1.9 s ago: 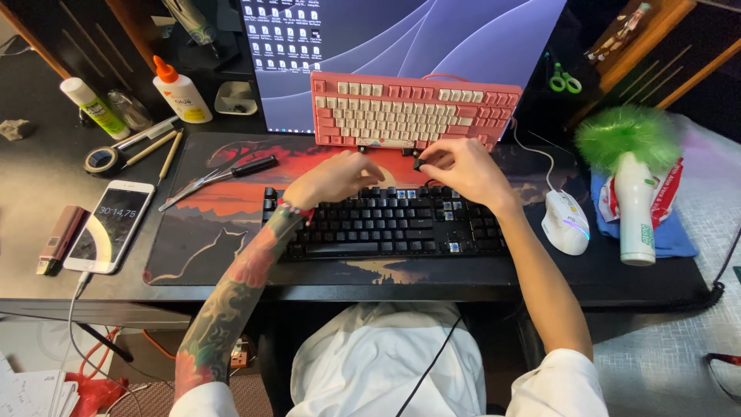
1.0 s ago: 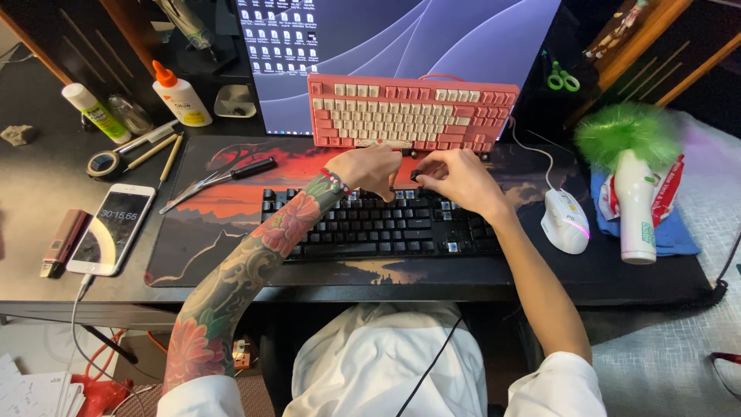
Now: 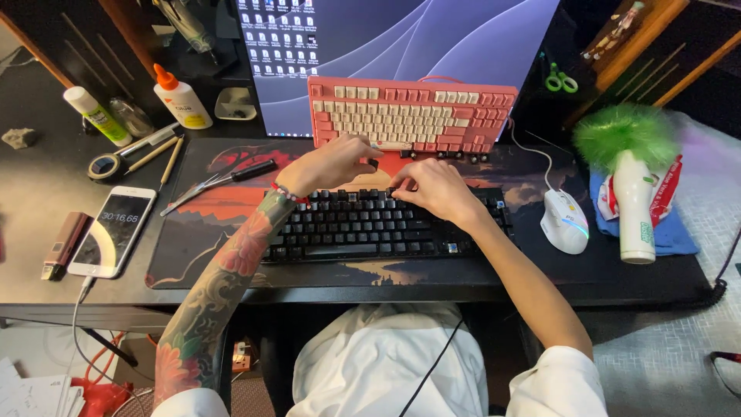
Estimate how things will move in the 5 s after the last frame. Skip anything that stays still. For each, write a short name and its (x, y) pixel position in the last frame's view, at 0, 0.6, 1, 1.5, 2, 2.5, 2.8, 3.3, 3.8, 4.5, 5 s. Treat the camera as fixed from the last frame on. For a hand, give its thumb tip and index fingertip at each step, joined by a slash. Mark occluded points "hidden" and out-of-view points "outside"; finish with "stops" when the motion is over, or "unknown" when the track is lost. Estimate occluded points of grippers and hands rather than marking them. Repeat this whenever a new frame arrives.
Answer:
black keycap: (373, 163) (396, 178) hidden hidden hidden hidden hidden hidden hidden hidden hidden
black keycap: (405, 154) (405, 154) (405, 154) (405, 154) (405, 154) (356, 165) (352, 158) (359, 177) (352, 178) (343, 187) (337, 192)
left hand: (372, 168)/(379, 163) (398, 190)/(395, 180) (402, 198)/(399, 185) (410, 183)/(406, 168) (403, 192)/(396, 190) (326, 166)/(330, 161) (336, 167)/(342, 155) (362, 184)/(366, 167) (362, 188)/(356, 172) (333, 189)/(336, 176) (328, 192)/(338, 190)
right hand: (396, 195)/(394, 188) (400, 181)/(394, 176) (388, 155)/(381, 150) (379, 154)/(375, 153) (371, 159)/(358, 152) (368, 160)/(351, 158) (359, 160)/(348, 155) (370, 179)/(350, 178) (364, 180)/(356, 169) (347, 191)/(348, 184) (344, 192)/(345, 191)

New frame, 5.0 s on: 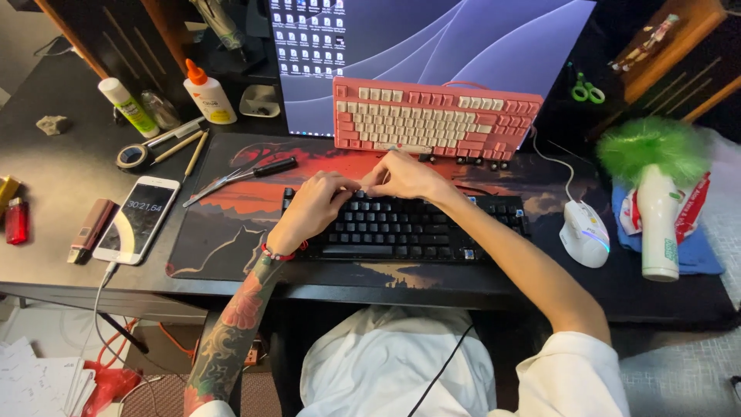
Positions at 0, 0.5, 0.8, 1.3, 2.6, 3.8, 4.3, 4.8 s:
black keycap: (425, 158) (421, 157) (422, 154) (419, 179) (428, 196) (430, 197) hidden hidden
black keycap: hidden hidden hidden hidden hidden (434, 160) (410, 213) (425, 211)
left hand: (349, 192)/(359, 191) (350, 190)/(362, 187) (351, 190)/(362, 184) (383, 198)/(395, 188) (329, 192)/(339, 194) (345, 194)/(355, 185) (397, 217)/(409, 202) (400, 217)/(407, 200)
right hand: (364, 193)/(365, 192) (428, 165)/(422, 156) (418, 161)/(421, 154) (421, 192)/(421, 172) (429, 203)/(431, 195) (438, 163)/(431, 153) (420, 215)/(415, 205) (430, 220)/(424, 205)

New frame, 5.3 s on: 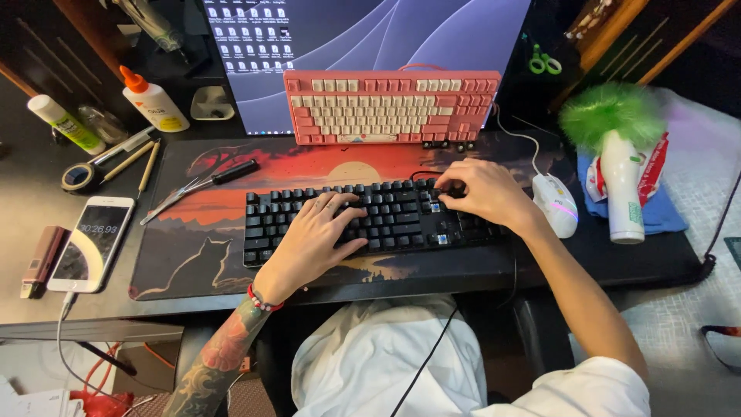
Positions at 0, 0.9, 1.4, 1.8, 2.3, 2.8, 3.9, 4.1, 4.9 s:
black keycap: (437, 145) (437, 145) (434, 146) (431, 177) (388, 225) (444, 190) hidden hidden hidden
black keycap: (427, 145) (427, 145) (427, 145) (427, 145) (427, 145) (427, 145) (427, 145) (425, 145) (400, 200)
left hand: (361, 239)/(360, 217) (355, 241)/(357, 220) (357, 243)/(358, 221) (371, 228)/(376, 203) (387, 228)/(396, 209) (388, 246)/(385, 214) (386, 249)/(383, 214) (386, 249)/(383, 215) (389, 221)/(393, 193)
right hand: (443, 196)/(439, 187) (453, 145)/(452, 139) (438, 150)/(444, 146) (433, 189)/(435, 172) (400, 230)/(393, 208) (452, 196)/(446, 182) (438, 205)/(442, 209) (434, 152)/(434, 147) (397, 204)/(395, 206)

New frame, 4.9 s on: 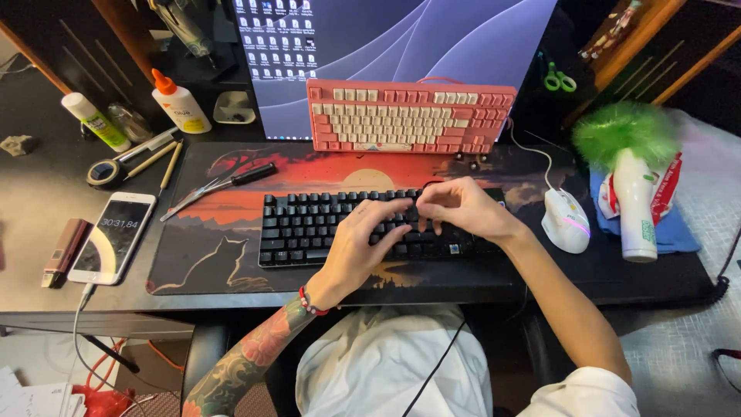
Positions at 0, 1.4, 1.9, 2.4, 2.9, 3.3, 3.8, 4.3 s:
black keycap: (418, 207) (450, 249) (452, 248) (454, 247) hidden hidden hidden hidden
black keycap: (474, 166) (474, 166) (474, 166) (474, 166) (475, 167) (469, 174) (468, 194) (466, 194)
left hand: (405, 228)/(411, 200) (441, 251)/(442, 241) stops
right hand: (413, 211)/(411, 214) (466, 254)/(459, 247) (461, 256)/(457, 245) (461, 253)/(464, 253) (475, 180)/(468, 163) (469, 182)/(471, 169) (465, 205)/(466, 186) (470, 206)/(469, 187)

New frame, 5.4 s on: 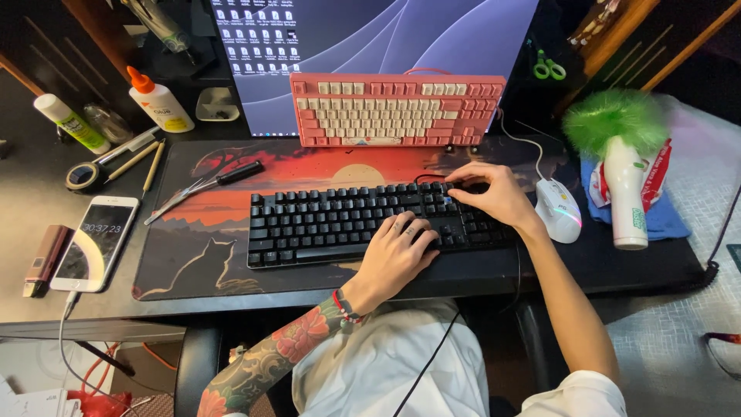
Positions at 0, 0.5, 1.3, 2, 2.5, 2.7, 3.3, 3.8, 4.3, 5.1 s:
black keycap: (474, 149) (474, 149) (474, 149) (474, 149) (476, 149) (480, 152) (472, 178) (477, 180) (491, 191) (492, 195)
right hand: (449, 194)/(447, 179) (448, 191)/(446, 177) (447, 189)/(441, 180) (448, 190)/(445, 182) (469, 163)/(472, 150) (467, 160)/(468, 152) (475, 182)/(470, 166) (477, 189)/(474, 172) (496, 194)/(492, 183) (491, 188)/(484, 174)

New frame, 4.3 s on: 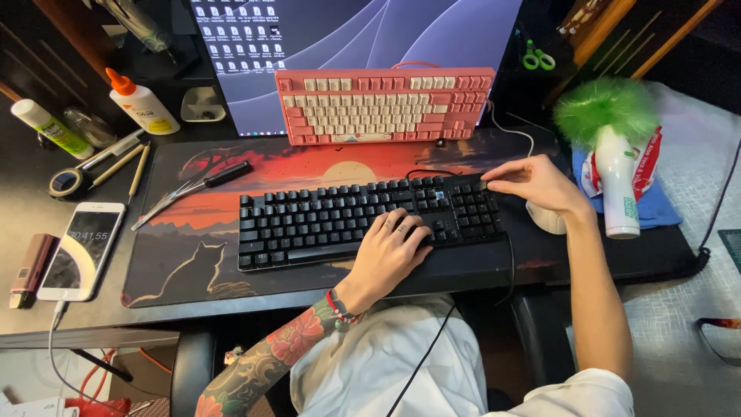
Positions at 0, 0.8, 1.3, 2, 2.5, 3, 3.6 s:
black keycap: (440, 142) (440, 142) (439, 145) (446, 183) (444, 182) (440, 191) (431, 193)
right hand: (488, 187)/(483, 176) (483, 181)/(476, 168) (436, 149)/(439, 145) (452, 187)/(448, 172) (448, 188)/(446, 173) (443, 191)/(441, 186) (443, 181)/(440, 184)

